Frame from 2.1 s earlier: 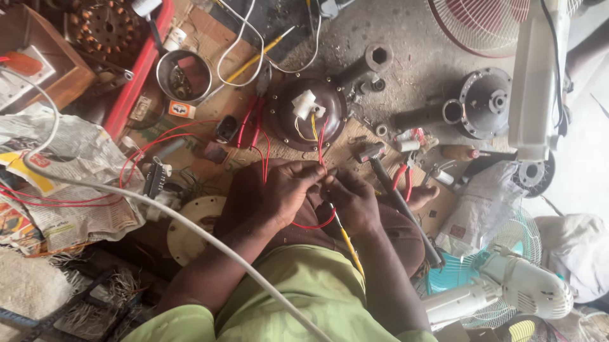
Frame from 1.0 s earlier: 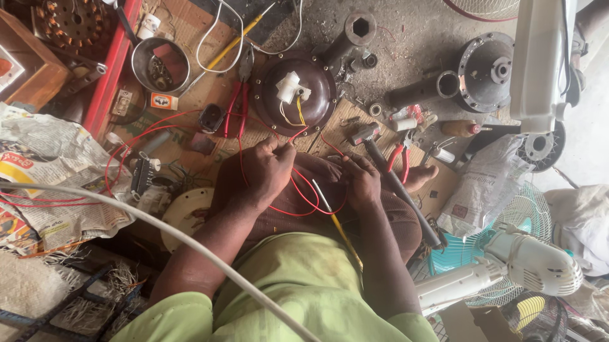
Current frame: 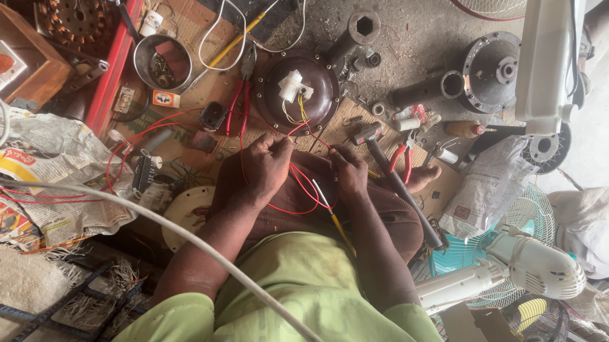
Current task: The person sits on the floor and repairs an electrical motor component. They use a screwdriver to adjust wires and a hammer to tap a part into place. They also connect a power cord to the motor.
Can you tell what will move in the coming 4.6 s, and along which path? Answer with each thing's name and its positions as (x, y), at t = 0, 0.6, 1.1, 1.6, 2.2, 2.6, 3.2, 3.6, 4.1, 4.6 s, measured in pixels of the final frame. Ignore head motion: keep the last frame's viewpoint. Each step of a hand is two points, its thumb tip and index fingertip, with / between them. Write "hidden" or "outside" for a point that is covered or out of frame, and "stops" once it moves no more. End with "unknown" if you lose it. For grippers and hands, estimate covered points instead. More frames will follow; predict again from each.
red test wire with orange plug: (243, 169) (243, 169) (243, 148) (228, 154) (189, 148) (180, 160) (200, 161) (219, 163) (226, 145) (226, 145)
left hand: (288, 140)/(289, 147) (288, 139)/(288, 146) (282, 134)/(285, 143) (71, 63)/(73, 66) outside outside (151, 148)/(145, 146) outside outside outside
right hand: (329, 146)/(328, 142) (339, 145)/(337, 143) (347, 148)/(346, 146) (366, 161)/(362, 158) (337, 173)/(333, 167) (330, 172)/(324, 164) (330, 163)/(326, 154) (336, 167)/(332, 160) (340, 160)/(336, 154) (339, 158)/(337, 152)

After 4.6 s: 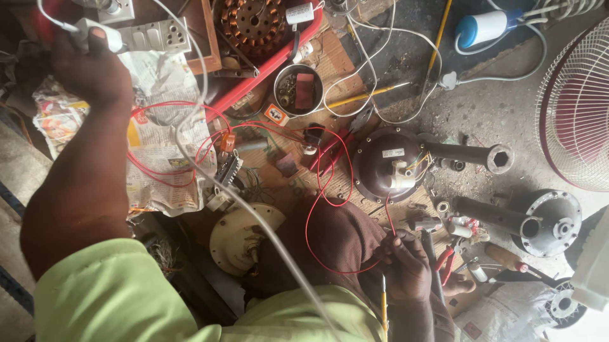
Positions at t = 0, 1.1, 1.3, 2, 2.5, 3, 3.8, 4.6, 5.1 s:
red test wire with orange plug: (321, 193) (321, 195) (322, 195) (330, 179) (294, 145) stops
small yellow-handled screwdriver: (417, 261) (417, 261) (417, 261) (417, 261) hidden hidden (419, 235) (409, 226) (420, 247)
left hand: (93, 23)/(76, 8) (132, 27)/outside (122, 24)/(103, 24) (248, 187)/(252, 172) (378, 183)/(364, 164) (362, 176)/(339, 160) (367, 181)/(353, 168) (366, 171)/(359, 165) (376, 177)/(370, 166)
right hand: (398, 242)/(398, 237) (395, 247)/(396, 239) (397, 247)/(396, 241) (340, 239)/(341, 214) (407, 225)/(405, 218) (391, 242)/(397, 232) (422, 190)/(418, 187) (417, 184)/(414, 182) (417, 212)/(410, 206)

